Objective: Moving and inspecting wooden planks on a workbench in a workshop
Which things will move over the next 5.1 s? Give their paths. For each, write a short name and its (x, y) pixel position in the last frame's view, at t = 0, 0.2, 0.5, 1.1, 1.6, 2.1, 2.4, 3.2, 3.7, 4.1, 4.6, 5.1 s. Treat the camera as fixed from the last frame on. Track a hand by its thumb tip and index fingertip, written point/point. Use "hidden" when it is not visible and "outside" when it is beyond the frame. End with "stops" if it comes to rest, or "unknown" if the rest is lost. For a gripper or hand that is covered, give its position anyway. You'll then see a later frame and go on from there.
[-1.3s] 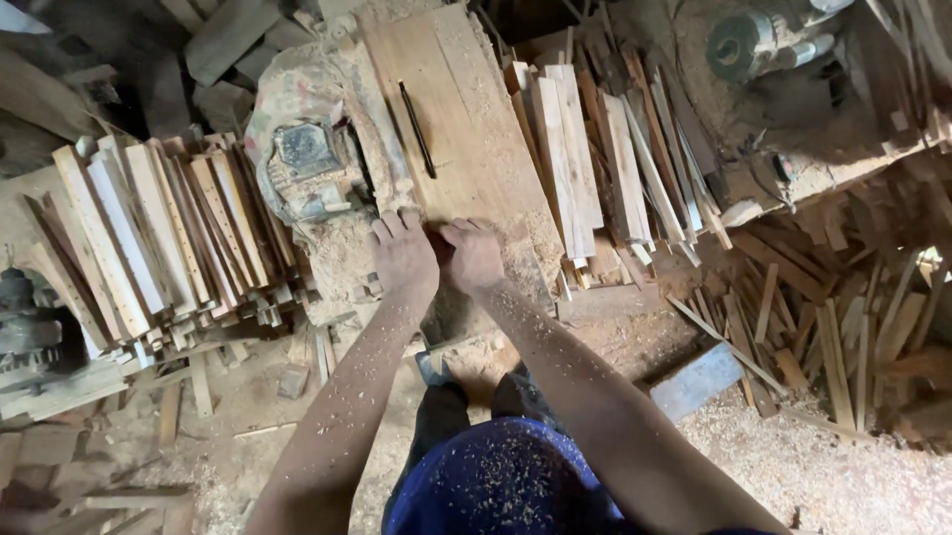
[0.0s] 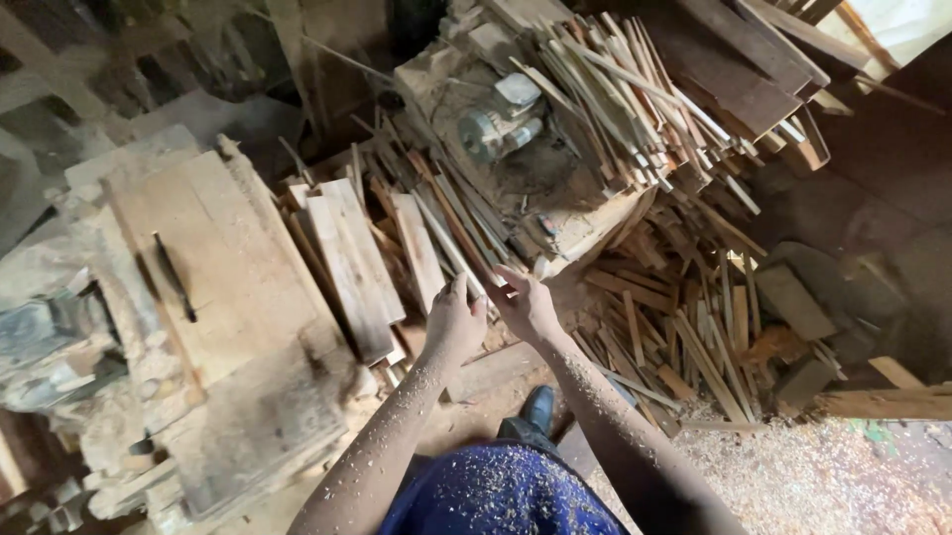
thick dark brown wooden plank: (739, 33) (739, 33) (739, 33) (739, 33) outside outside (750, 25) (457, 239) (402, 330) (339, 400) (293, 434) (271, 416)
left hand: (485, 294)/(465, 270) (559, 256)/(539, 235) (627, 204)/(611, 183) (768, 80)/(747, 69) (792, 19)/(751, 35) (788, 10)/(756, 26) (769, 47)/(715, 63) (503, 293)/(462, 275) (428, 388)/(409, 377) (351, 460)/(340, 445) (285, 505)/(294, 508) (253, 497)/(257, 507)
right hand: (489, 283)/(497, 262) (558, 247)/(559, 226) (629, 200)/(628, 179) (757, 72)/(765, 54) (795, 45)/(807, 16) (806, 23)/(806, 17) (792, 3)/(763, 32) (483, 252)/(459, 251) (409, 342)/(422, 339) (330, 423)/(347, 398) (267, 468)/(303, 453) (222, 471)/(291, 379)

